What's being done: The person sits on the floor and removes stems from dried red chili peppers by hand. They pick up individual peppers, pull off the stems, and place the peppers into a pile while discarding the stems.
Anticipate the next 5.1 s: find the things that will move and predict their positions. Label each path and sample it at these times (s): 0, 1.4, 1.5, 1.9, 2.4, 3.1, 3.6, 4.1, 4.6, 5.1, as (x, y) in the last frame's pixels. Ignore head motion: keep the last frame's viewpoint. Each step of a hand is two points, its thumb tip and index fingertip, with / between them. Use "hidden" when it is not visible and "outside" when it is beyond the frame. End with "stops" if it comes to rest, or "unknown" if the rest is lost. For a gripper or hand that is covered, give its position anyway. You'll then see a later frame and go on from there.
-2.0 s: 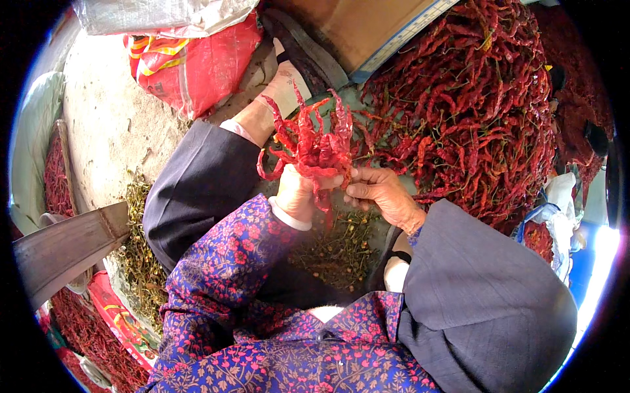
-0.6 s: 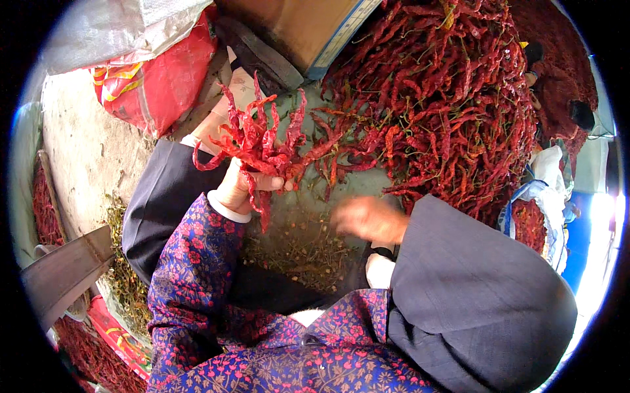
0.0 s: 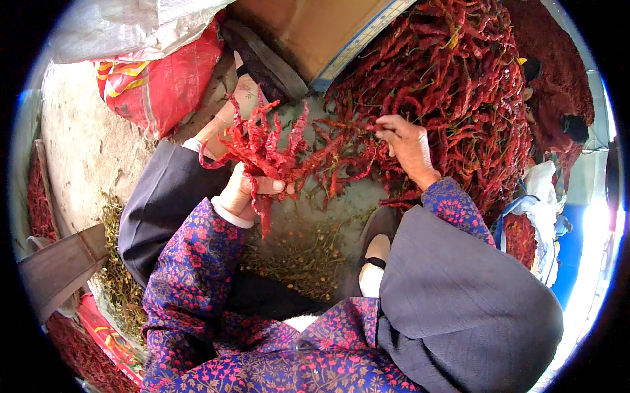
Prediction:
bunch of dried red chilies: (258, 149) (272, 155) (271, 154) (250, 146) (260, 150) (267, 153) (280, 158) (317, 188) (301, 164) (288, 168)
dried red chili: (374, 128) (314, 143) (311, 141) hidden hidden hidden hidden hidden hidden hidden
left hand: (281, 188)/(286, 160) (302, 190)/(307, 156) (305, 190)/(311, 156) (278, 172)/(286, 145) (277, 179)/(291, 159) (290, 187)/(297, 165) (300, 198)/(304, 169) (310, 202)/(317, 169) (298, 185)/(301, 149) (295, 206)/(306, 183)
right hand: (382, 132)/(379, 122) (311, 158)/(312, 159) (308, 157)/(309, 158) (339, 151)/(333, 153) (321, 175)/(311, 173) (309, 194)/(306, 195) (316, 194)/(318, 204) (326, 192)/(315, 187) (322, 197)/(325, 199) (325, 214)/(318, 208)

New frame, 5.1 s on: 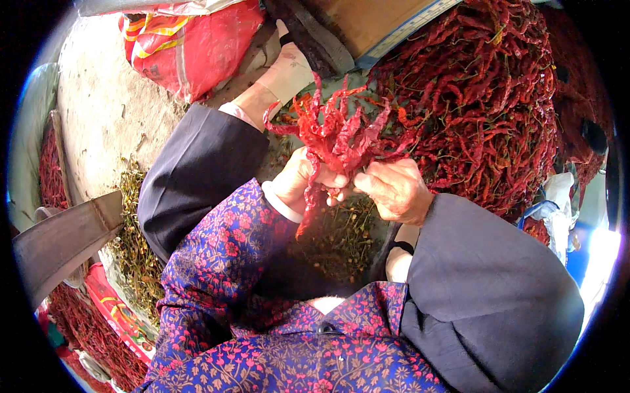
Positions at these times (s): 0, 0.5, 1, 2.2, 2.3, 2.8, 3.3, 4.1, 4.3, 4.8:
bunch of dried red chilies: (335, 140) (322, 134) (367, 171) (303, 128) (323, 139) (279, 111) (256, 100) (256, 94) stops
left hand: (340, 180)/(351, 158) (325, 167)/(344, 145) (355, 185)/(370, 149) (319, 169)/(333, 141) (330, 183)/(343, 155) (302, 149)/(309, 121) (285, 127)/(290, 97) (282, 120)/(288, 101) stops
right hand: (367, 192)/(361, 184) (353, 183)/(355, 184) (354, 215)/(353, 202) (363, 158)/(345, 173) (363, 154)/(349, 163) (382, 147)/(379, 150) (468, 136)/(466, 138) (360, 153)/(357, 139) (358, 151)/(355, 141) (421, 84)/(415, 82)

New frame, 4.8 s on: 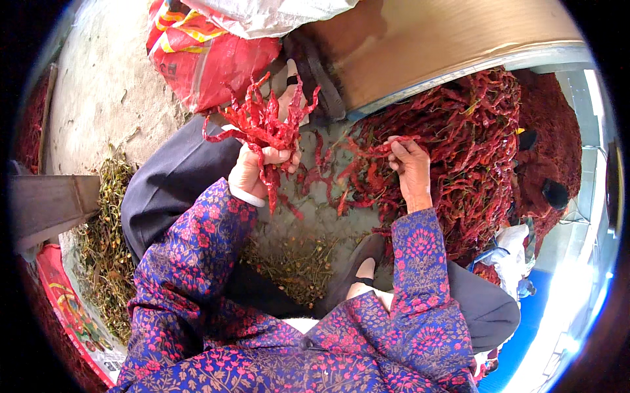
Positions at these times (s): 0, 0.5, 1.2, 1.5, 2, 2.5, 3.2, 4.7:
bunch of dried red chilies: (264, 123) (264, 125) (307, 156) (305, 151) (285, 136) (300, 143) (282, 138) (270, 130)
dried red chili: (396, 142) (398, 156) (336, 164) (326, 172) hidden hidden hidden hidden
left hand: (284, 152)/(289, 136) (283, 154)/(286, 139) (323, 194)/(329, 169) (315, 186)/(318, 164) (301, 170)/(302, 146) (310, 179)/(313, 155) (300, 171)/(301, 151) (280, 163)/(292, 139)
right hand: (396, 142)/(391, 139) (406, 155)/(403, 151) (336, 169)/(337, 168) (338, 162)/(335, 153) (330, 174)/(326, 177) (315, 187)/(315, 189) (302, 185)/(309, 183) (322, 183)/(319, 180)

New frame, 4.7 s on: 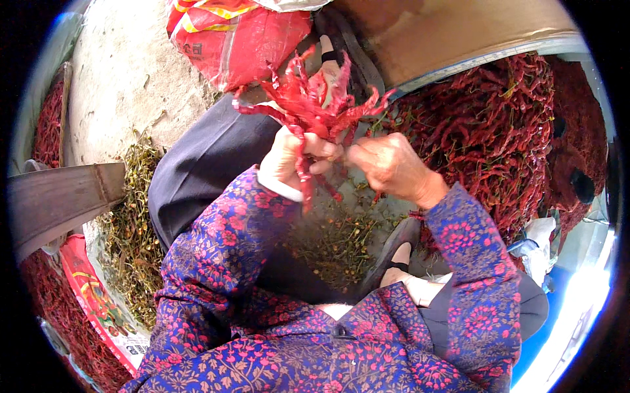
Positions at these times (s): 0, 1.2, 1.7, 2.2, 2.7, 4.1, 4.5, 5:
bunch of dried red chilies: (313, 106) (299, 98) (321, 109) (299, 97) (319, 114) (345, 137) (338, 133) (319, 111)
long dried red chili: hidden hidden hidden hidden hidden (400, 115) (382, 106) (363, 71)
left hand: (325, 141)/(336, 116) (323, 128)/(326, 105) (343, 143)/(342, 127) (318, 126)/(316, 109) (341, 147)/(339, 127) (367, 173)/(364, 134) (362, 164)/(357, 135) (332, 141)/(341, 124)
right hand: (365, 163)/(362, 160) (362, 154)/(362, 151) (361, 137)/(355, 132) (393, 141)/(390, 140) (390, 159)/(393, 163) (401, 112)/(399, 114) (388, 104)/(384, 105) (388, 144)/(383, 138)

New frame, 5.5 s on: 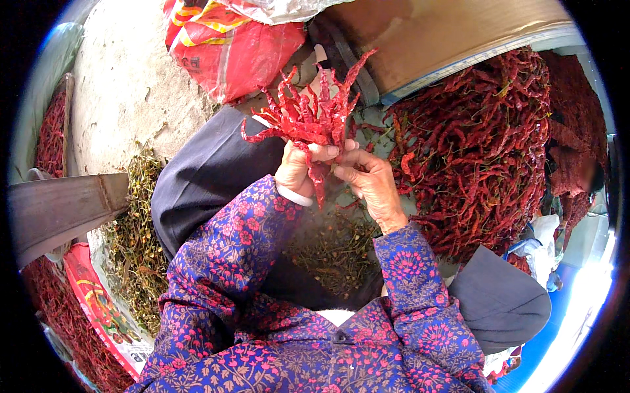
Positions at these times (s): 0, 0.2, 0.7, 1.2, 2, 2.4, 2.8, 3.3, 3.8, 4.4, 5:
bunch of dried red chilies: (310, 118) (311, 119) (309, 118) (326, 131) (322, 125) (303, 108) (296, 105) (306, 112) (306, 112) (306, 114) (315, 121)
long dried red chili: (350, 79) (350, 78) (362, 89) (372, 99) (362, 102) (356, 81) (339, 77) (348, 94) (346, 94) (345, 94) (355, 98)
dark red chili with green stem: hidden hidden hidden hidden hidden hidden hidden hidden hidden (408, 153) (362, 162)
left hand: (304, 147)/(333, 145) (312, 142)/(335, 139) (334, 154)/(333, 132) (340, 164)/(335, 134) (341, 160)/(338, 135) (320, 138)/(328, 124) (313, 135)/(319, 118) (324, 144)/(330, 129) (322, 145)/(330, 130) (325, 147)/(325, 128) (337, 155)/(340, 134)
right hand: (337, 171)/(338, 168) (336, 167)/(337, 163) (353, 151)/(352, 148) (352, 164)/(351, 158) (346, 171)/(351, 171) (373, 168)/(374, 175) (364, 213)/(364, 210) (369, 164)/(376, 167) (401, 160)/(399, 161) (414, 142)/(412, 139) (373, 154)/(370, 150)

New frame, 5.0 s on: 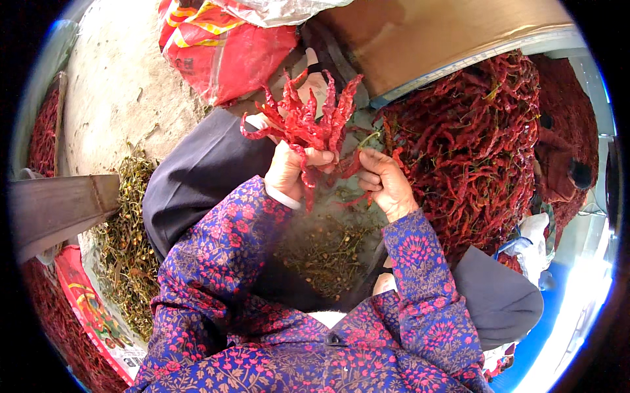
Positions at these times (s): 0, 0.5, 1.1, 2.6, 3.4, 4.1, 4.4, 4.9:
bunch of dried red chilies: (305, 123) (295, 118) (296, 115) (329, 138) (324, 144) (324, 135) (348, 130) (355, 137)
long dried red chili: (345, 100) (332, 96) (331, 95) (374, 114) (370, 120) (363, 111) (382, 109) (389, 113)
curved orange-red chili: (400, 162) (400, 162) hidden (384, 157) (364, 148) (364, 148) hidden hidden
dried red chili with pale stem: hidden hidden hidden hidden hidden (403, 178) (396, 177) (379, 182)
left hand: (327, 156)/(330, 136) (315, 146)/(314, 130) (315, 148)/(314, 131) (339, 178)/(340, 142) (332, 181)/(337, 153) (343, 173)/(342, 144) (369, 168)/(367, 141) (373, 163)/(369, 146)
right hand: (363, 155)/(359, 152) (398, 169)/(396, 176) (364, 162)/(361, 164) (384, 175)/(382, 168) (386, 180)/(392, 179) (413, 159)/(411, 158) (406, 159)/(403, 155) (385, 160)/(385, 161)

